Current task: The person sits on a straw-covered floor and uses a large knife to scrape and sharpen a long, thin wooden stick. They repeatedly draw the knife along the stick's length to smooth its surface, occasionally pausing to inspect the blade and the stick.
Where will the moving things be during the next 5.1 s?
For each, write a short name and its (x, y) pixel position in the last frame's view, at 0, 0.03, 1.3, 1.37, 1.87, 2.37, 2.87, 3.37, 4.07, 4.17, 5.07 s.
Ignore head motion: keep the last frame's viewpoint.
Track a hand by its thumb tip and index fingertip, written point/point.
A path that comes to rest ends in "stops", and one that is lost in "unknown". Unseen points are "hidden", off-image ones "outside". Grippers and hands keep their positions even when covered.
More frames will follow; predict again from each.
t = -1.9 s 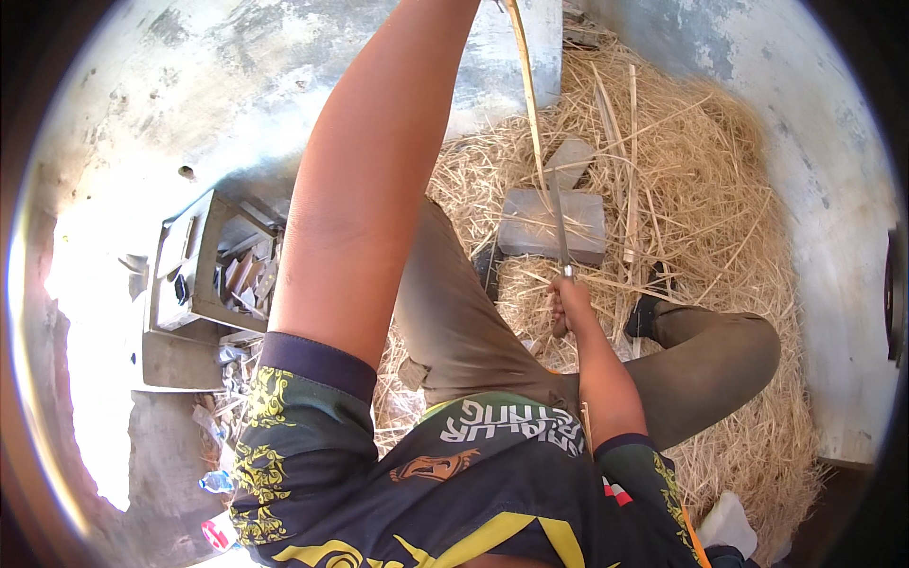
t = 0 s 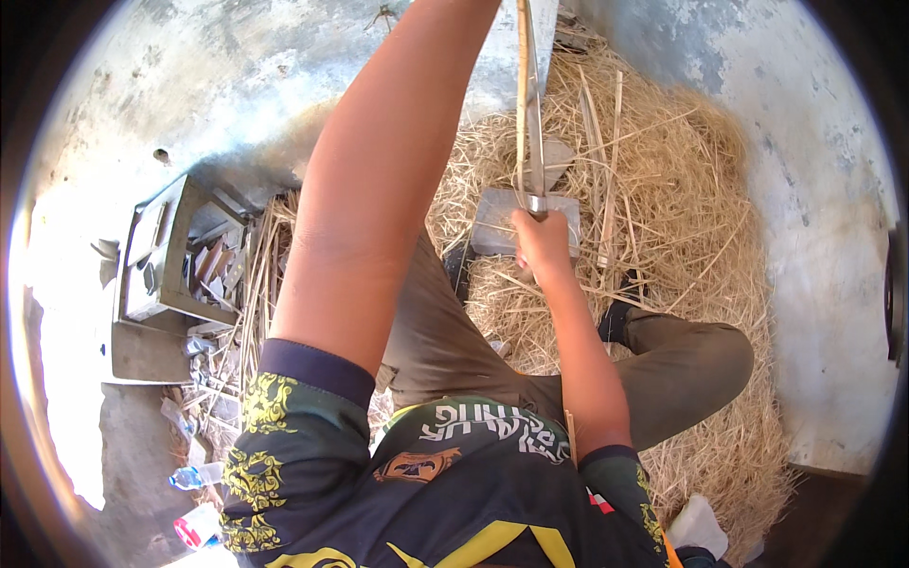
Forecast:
large knife with wooden handle: (535, 142) (537, 141) (563, 114) (561, 113) (545, 115) (530, 147) (541, 166) (564, 143) (563, 220) (566, 212) (567, 228)
long thin wooden stick: (521, 78) (523, 77) (537, 83) (538, 83) (526, 85) (504, 82) (502, 65) (515, 73) (517, 71) (516, 65) (533, 78)
right hand: (515, 213)/(525, 230) (516, 215)/(526, 232) (536, 187)/(535, 201) (533, 182)/(530, 194) (523, 181)/(526, 204) (520, 214)/(524, 233) (530, 215)/(535, 233) (535, 225)/(542, 242) (547, 270)/(554, 278) (544, 257)/(552, 266) (549, 256)/(550, 271)

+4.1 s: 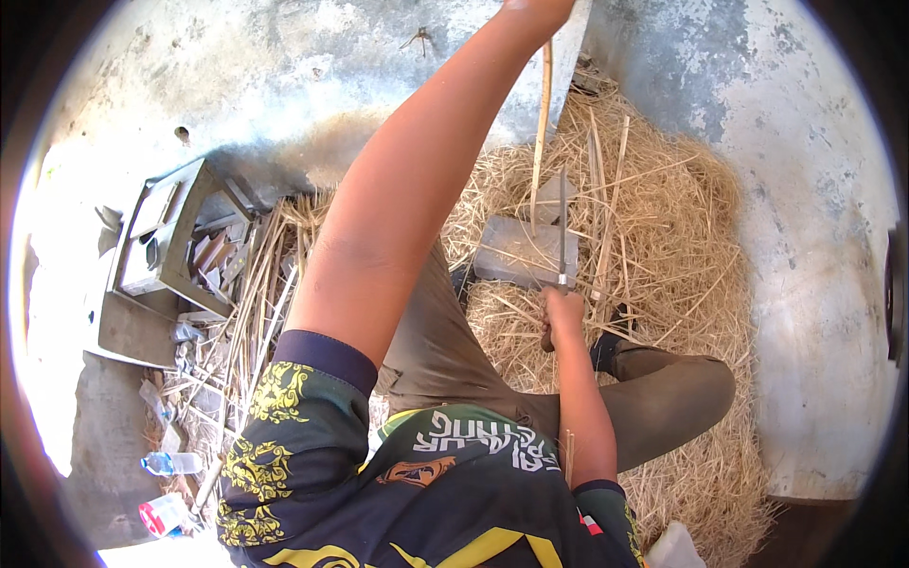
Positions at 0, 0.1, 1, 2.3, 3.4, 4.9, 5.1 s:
large knife with wooden handle: (562, 248) (566, 241) (565, 257) (590, 205) (574, 177) (596, 160) (577, 195)
long thin wooden stick: (544, 106) (545, 101) (558, 115) (545, 106) (568, 119) (585, 152) (580, 147)
right hand: (544, 295)/(550, 303) (542, 282)/(549, 291) (546, 282)/(546, 296) (551, 263)/(552, 275) (541, 227)/(547, 255) (552, 220)/(557, 239) (552, 243)/(557, 255)

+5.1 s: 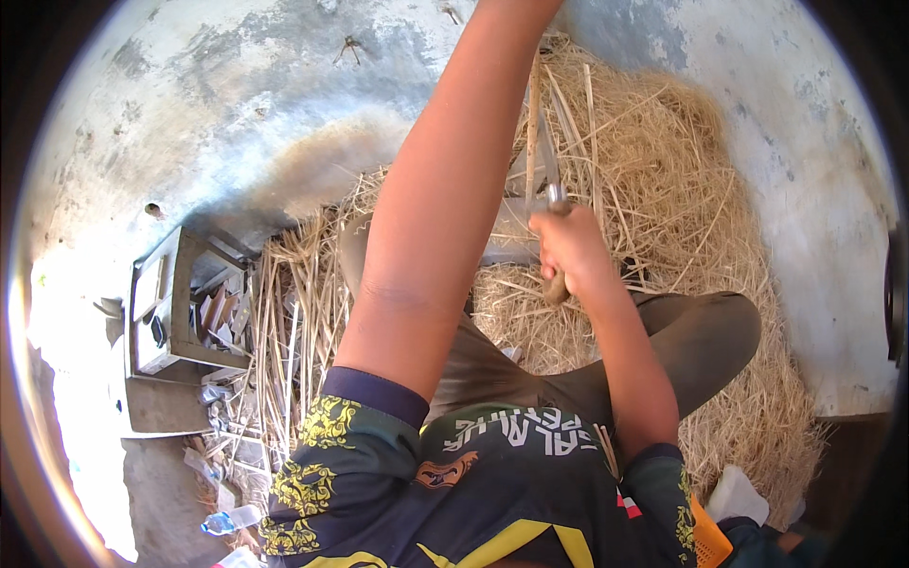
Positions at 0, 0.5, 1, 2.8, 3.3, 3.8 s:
large knife with wooden handle: (550, 163) (536, 204) (532, 257) (535, 230) (527, 208) (530, 263)
long thin wooden stick: (533, 114) (521, 100) (531, 105) hidden hidden hidden
right hand: (536, 219)/(544, 231) (528, 248)/(531, 258) (527, 291)/(528, 302) (524, 265)/(525, 278) (516, 262)/(517, 273) (517, 298)/(518, 306)

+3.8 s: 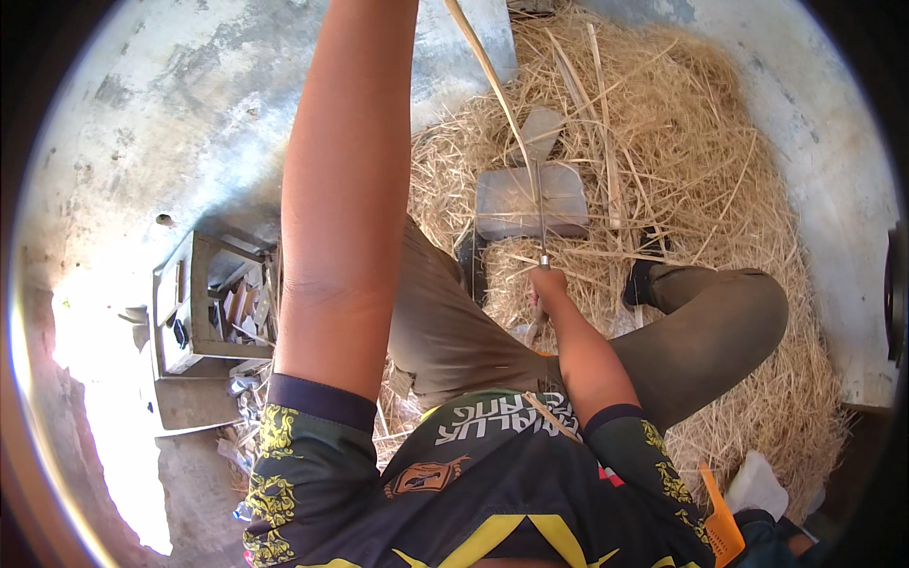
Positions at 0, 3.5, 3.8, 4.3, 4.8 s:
large knife with wooden handle: (543, 234) (548, 159) (523, 104) (522, 100) (491, 136)
long thin wooden stick: hidden hidden (435, 59) (471, 44) (445, 47)
right hand: (531, 272)/(533, 280) (528, 200)/(537, 207) (509, 179)/(522, 199) (495, 175)/(509, 202) (468, 203)/(500, 218)

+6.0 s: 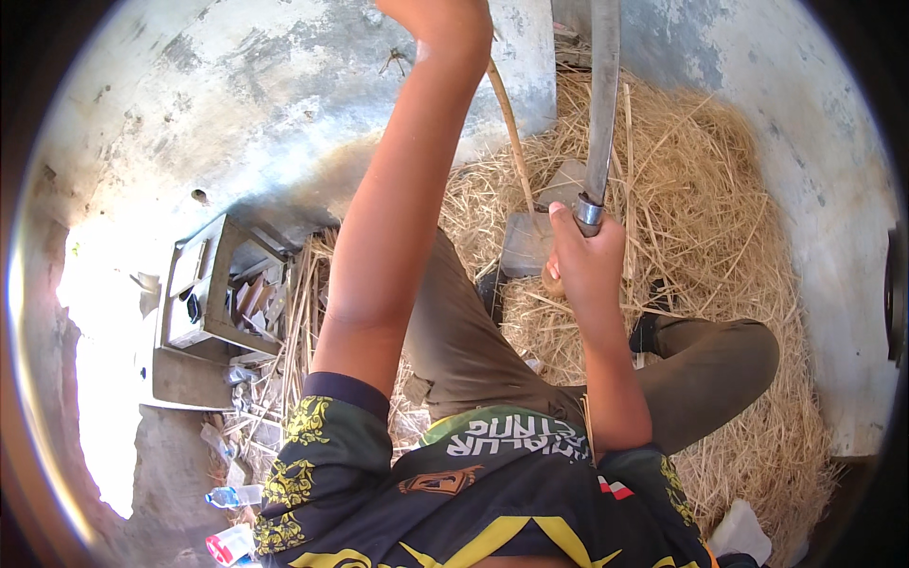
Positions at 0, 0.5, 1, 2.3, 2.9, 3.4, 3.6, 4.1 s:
large knife with wooden handle: (599, 142) (584, 161) (577, 176) (540, 179) (535, 248) (604, 174) (578, 166) (495, 151)
long thin wooden stick: (506, 106) (506, 125) (495, 119) (482, 127) (467, 116) (442, 338) stops
left hand: outside outside outside outside outside (376, 172)/(433, 134) (593, 189)/(593, 145) (525, 160)/(530, 157)
right hand: (547, 212)/(553, 238) (544, 239)/(548, 263) (537, 254)/(545, 285) (507, 261)/(516, 287) (522, 290)/(533, 299) (559, 280)/(585, 294) (550, 286)/(570, 299) (565, 266)/(575, 267)

